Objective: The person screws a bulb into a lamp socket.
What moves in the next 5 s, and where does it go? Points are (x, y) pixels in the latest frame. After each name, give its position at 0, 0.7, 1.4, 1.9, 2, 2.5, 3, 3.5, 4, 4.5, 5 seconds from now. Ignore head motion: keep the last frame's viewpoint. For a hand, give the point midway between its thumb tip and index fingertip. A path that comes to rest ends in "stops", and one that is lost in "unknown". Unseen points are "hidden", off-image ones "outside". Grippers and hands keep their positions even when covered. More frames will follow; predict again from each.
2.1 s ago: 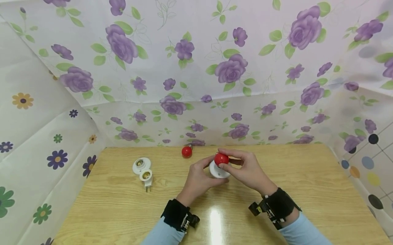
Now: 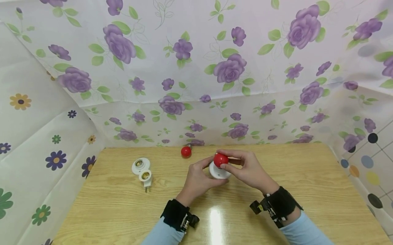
right hand: (218, 158) (218, 158) (218, 158) (217, 159) (217, 159) (217, 158) (216, 158) (218, 160) (218, 159) (225, 161) (222, 165)

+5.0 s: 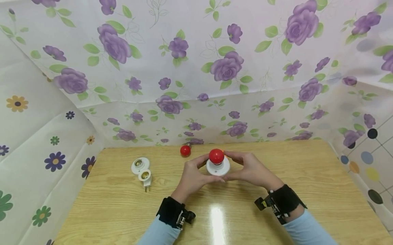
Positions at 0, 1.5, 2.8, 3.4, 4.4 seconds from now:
red light bulb: (216, 157) (247, 139) (255, 140) (255, 142) (259, 146)
round white lamp socket base: (218, 167) (244, 147) (256, 150) stops
left hand: (216, 165) (203, 155) (198, 161) stops
right hand: (220, 164) (242, 148) (251, 151) (251, 153) (254, 154)

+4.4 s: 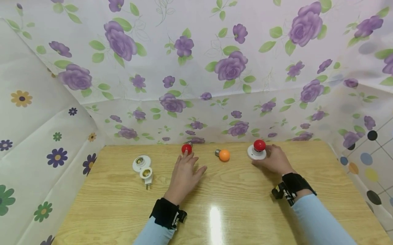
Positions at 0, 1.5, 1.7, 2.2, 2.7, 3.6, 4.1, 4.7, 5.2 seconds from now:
white plug-in lamp socket: (147, 176) hidden hidden hidden hidden (156, 172) (164, 168) (173, 166) (186, 163)
left hand: (199, 162) (154, 159) (149, 164) (148, 170) (148, 172) (155, 171) (163, 167) (174, 166) (186, 164)
right hand: (254, 154) (241, 159) stops

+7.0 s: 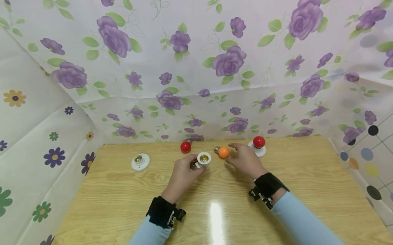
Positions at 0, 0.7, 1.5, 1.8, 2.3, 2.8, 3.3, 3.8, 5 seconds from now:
white plug-in lamp socket: (203, 160) (202, 158) (206, 159) (209, 158) (215, 160) (218, 161) (216, 163) stops
orange light bulb: (223, 152) (224, 152) (228, 151) (233, 146) (232, 145) (225, 151) (223, 156) stops
left hand: (202, 163) (200, 161) (203, 162) (207, 162) (214, 163) (217, 163) stops
right hand: (224, 152) (219, 152) (223, 150) (228, 145) (227, 144) (220, 150) (217, 155) stops

